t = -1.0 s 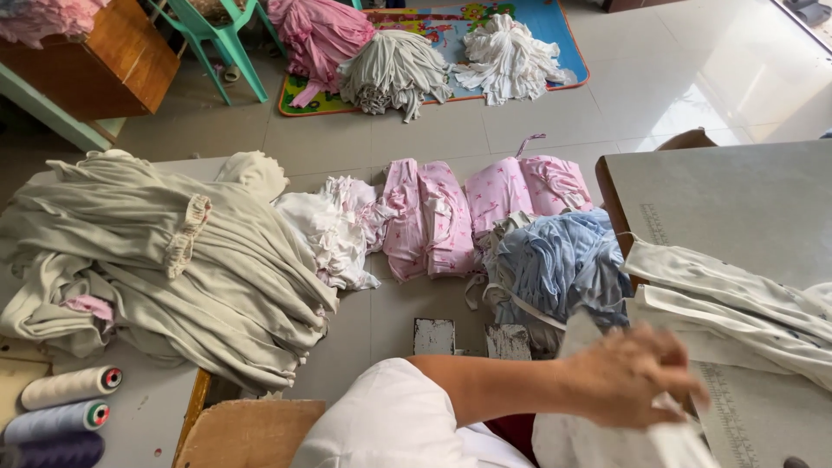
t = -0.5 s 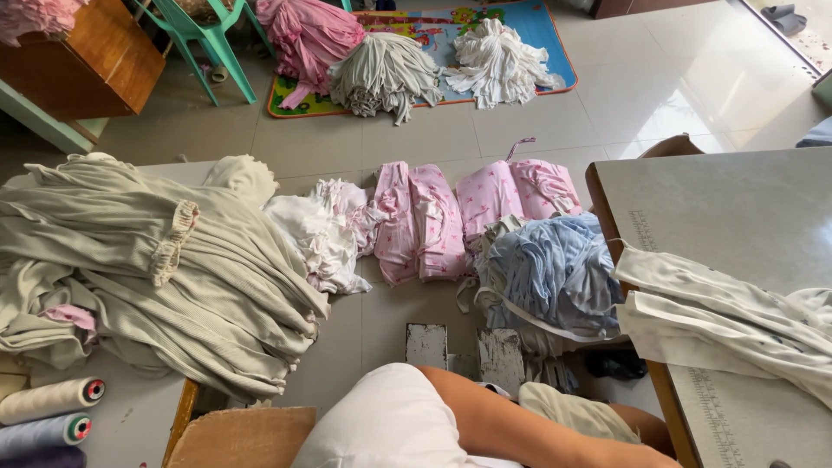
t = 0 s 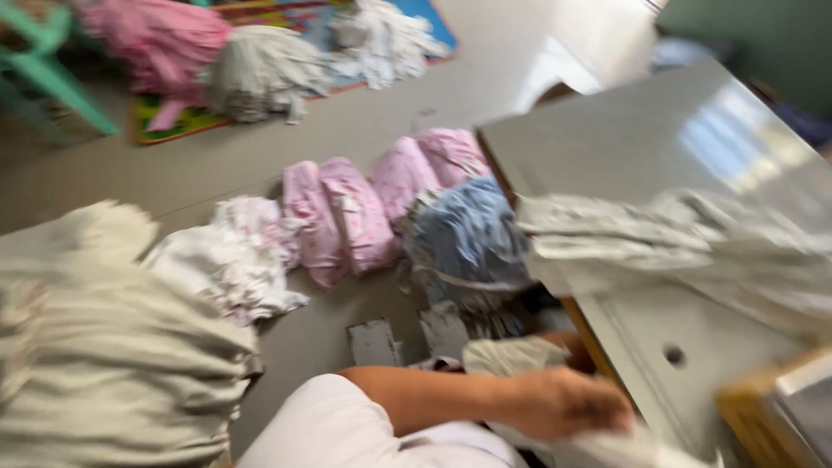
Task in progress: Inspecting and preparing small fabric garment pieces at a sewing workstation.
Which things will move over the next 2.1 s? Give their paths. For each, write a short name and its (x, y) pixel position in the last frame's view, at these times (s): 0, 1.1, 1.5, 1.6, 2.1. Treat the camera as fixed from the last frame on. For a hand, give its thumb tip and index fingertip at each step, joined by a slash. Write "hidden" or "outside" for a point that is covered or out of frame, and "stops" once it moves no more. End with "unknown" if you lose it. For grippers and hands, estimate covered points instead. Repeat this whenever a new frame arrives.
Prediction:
small white printed fabric piece: (637, 452) (590, 445) (569, 460) (561, 446) (684, 431)
left hand: (614, 413)/(620, 417) (652, 443)/(679, 427) outside (633, 457)/outside (664, 424)/(678, 412)
right hand: (761, 466)/(791, 456) (655, 451)/(664, 436) (600, 423)/(598, 388) (579, 427)/(578, 394) outside

